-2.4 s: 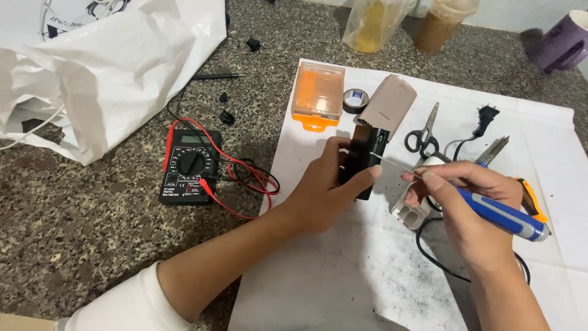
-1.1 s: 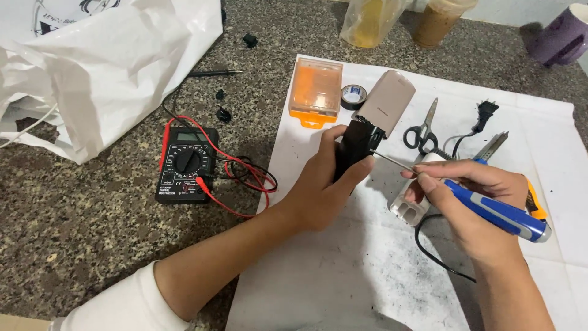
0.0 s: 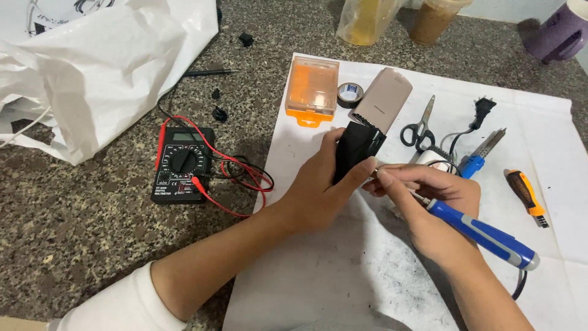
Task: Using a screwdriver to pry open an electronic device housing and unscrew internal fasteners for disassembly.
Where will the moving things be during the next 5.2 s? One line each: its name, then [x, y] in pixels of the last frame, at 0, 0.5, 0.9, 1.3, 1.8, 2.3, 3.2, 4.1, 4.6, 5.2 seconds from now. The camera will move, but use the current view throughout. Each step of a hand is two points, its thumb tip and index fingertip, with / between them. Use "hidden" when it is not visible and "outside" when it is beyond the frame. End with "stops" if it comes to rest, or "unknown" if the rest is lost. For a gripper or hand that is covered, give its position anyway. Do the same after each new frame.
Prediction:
black plastic device housing: [356, 153] [356, 152] [368, 165] [364, 163] [371, 171] [364, 164] [364, 168] [365, 169] [364, 171] [369, 171]
blue and grey screwdriver: [459, 222] [452, 233] [455, 226] [469, 231] [473, 227] [465, 233] [460, 230] [458, 231] [460, 231] [466, 223]
left hand: [370, 162]/[354, 138] [370, 162]/[359, 144] [379, 179]/[367, 145] [366, 163]/[380, 135] [374, 173]/[387, 143] [374, 176]/[384, 142] [372, 171]/[375, 137] [380, 180]/[374, 142] [382, 186]/[371, 140] [380, 189]/[376, 138]
right hand: [380, 175]/[376, 180] [378, 175]/[377, 181] [393, 164]/[391, 170] [403, 164]/[402, 162] [403, 164]/[399, 166] [398, 166]/[396, 168] [391, 169]/[388, 174] [390, 168]/[388, 176] [390, 171]/[389, 181] [383, 177]/[385, 197]

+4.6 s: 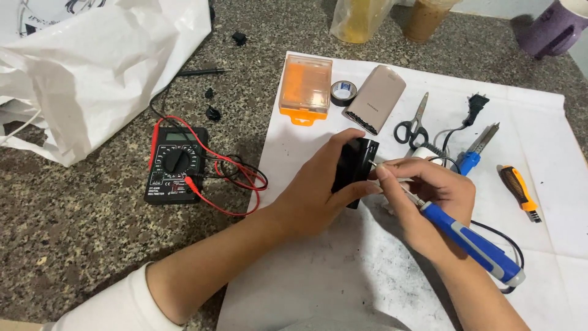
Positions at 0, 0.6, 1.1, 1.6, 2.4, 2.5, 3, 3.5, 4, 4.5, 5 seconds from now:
blue and grey screwdriver: [450, 227] [457, 219] [461, 218] [450, 226] [446, 225] [446, 226] [446, 225] [454, 221] [447, 223] [448, 226] [451, 227]
left hand: [373, 183]/[362, 137] [371, 186]/[368, 136] [376, 201]/[369, 138] [363, 199]/[366, 136] [366, 193]/[366, 135] [368, 193]/[373, 132] [370, 205]/[376, 152] [368, 175]/[373, 131] [351, 149]/[358, 130] [362, 170]/[358, 140] [371, 170]/[362, 140]
right hand: [381, 169]/[381, 178] [375, 175]/[377, 194] [389, 163]/[388, 172] [378, 171]/[379, 181] [381, 166]/[382, 175] [382, 166]/[381, 174] [382, 166]/[382, 176] [387, 162]/[386, 173] [375, 167]/[375, 175] [378, 169]/[379, 173] [385, 170]/[384, 172]

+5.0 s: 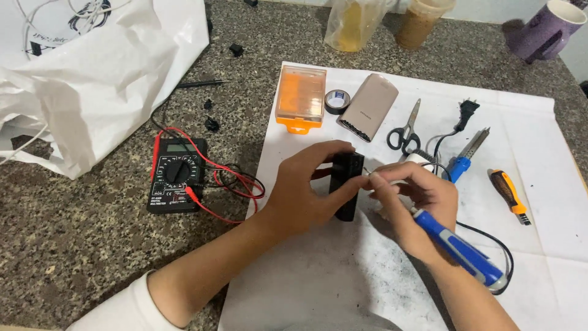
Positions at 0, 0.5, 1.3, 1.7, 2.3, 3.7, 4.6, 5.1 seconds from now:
black plastic device housing: [346, 184] [349, 182] [348, 183] [348, 182] [348, 180] [346, 178] [352, 170] [362, 174]
blue and grey screwdriver: [438, 232] [443, 229] [438, 237] [440, 235] [438, 229] [439, 230] [466, 228] [462, 228]
left hand: [361, 179]/[352, 150] [357, 182]/[354, 148] [356, 178]/[353, 147] [358, 181]/[353, 145] [362, 213]/[359, 143] [356, 210]/[354, 141] [366, 206]/[360, 125] [353, 200]/[373, 150]
right hand: [375, 178]/[375, 180] [377, 174]/[377, 179] [370, 183]/[370, 181] [373, 178]/[372, 182] [366, 181]/[367, 188] [366, 176]/[367, 182] [400, 165]/[376, 163] [402, 180]/[394, 194]

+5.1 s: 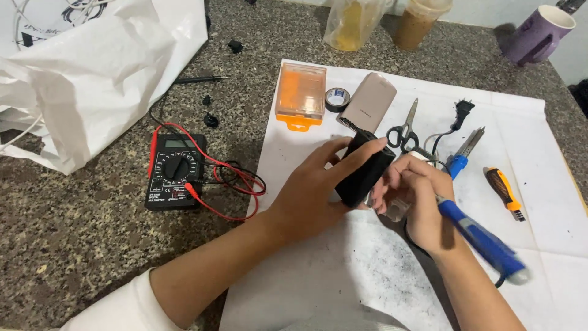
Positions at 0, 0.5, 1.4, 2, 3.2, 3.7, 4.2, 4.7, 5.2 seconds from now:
black plastic device housing: [365, 170] [380, 163] [361, 167] [362, 176] [361, 174] [357, 166] [353, 159] [352, 167] [355, 168]
blue and grey screwdriver: [463, 222] [461, 211] [469, 166] [469, 161] [466, 199] [462, 211] [457, 195] [457, 182] [459, 184]
left hand: [354, 197]/[377, 145] [365, 188]/[363, 132] [377, 201]/[356, 128] [366, 208]/[362, 139] [368, 201]/[366, 140] [378, 204]/[373, 177] [365, 188]/[363, 184] [375, 201]/[360, 137] [369, 202]/[367, 138]
right hand: [403, 176]/[396, 190] [397, 156]/[427, 170] [404, 172]/[397, 204] [392, 171]/[390, 202] [380, 181]/[409, 213] [378, 180]/[392, 213] [371, 182]/[388, 182] [433, 158]/[426, 179] [428, 161]/[430, 178]

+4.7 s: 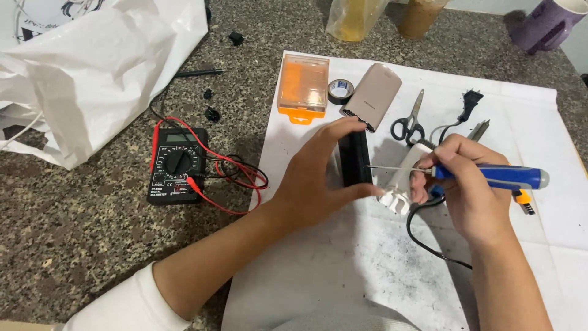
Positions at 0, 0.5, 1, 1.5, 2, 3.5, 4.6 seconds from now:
blue and grey screwdriver: [464, 174] [466, 176] [466, 199] [424, 231] [419, 243] [444, 253] [423, 264]
left hand: [378, 194]/[362, 128] [372, 195]/[369, 129] [376, 195]/[371, 127] [356, 187]/[355, 119] [366, 192]/[353, 127] [357, 188]/[351, 121] [362, 154]/[347, 109]
right hand: [439, 149]/[432, 171] [434, 152]/[435, 170] [428, 164]/[434, 194] [399, 197]/[392, 204] [399, 210]/[385, 223] [416, 209]/[415, 243] [407, 221]/[387, 230]

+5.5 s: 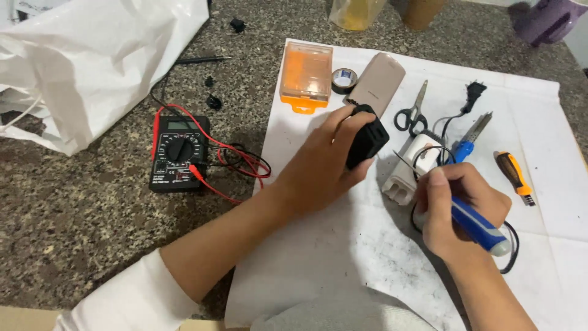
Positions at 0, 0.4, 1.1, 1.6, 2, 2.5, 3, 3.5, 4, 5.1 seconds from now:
black plastic device housing: [367, 137] [365, 133] [366, 183] [369, 160] [379, 171] [377, 168] [360, 164] [360, 163] [358, 161] [358, 159]
blue and grey screwdriver: [458, 211] [452, 211] [443, 205] [478, 199] [429, 189] [460, 194] [490, 206] [477, 223] [451, 237] [461, 211]
left hand: [368, 161]/[371, 120] [367, 157]/[369, 121] [356, 148]/[363, 148] [382, 177]/[367, 131] [388, 202]/[375, 148] [377, 181]/[395, 147] [362, 169]/[382, 152] [343, 174]/[381, 152] [377, 168]/[374, 129] [375, 171]/[361, 113]
right hand: [439, 167]/[427, 191] [430, 168]/[419, 194] [414, 174]/[395, 181] [462, 164]/[437, 174] [391, 180]/[399, 163] [433, 160]/[407, 151] [453, 182]/[429, 182] [453, 182]/[426, 193] [435, 195]/[403, 201] [428, 170]/[433, 198]

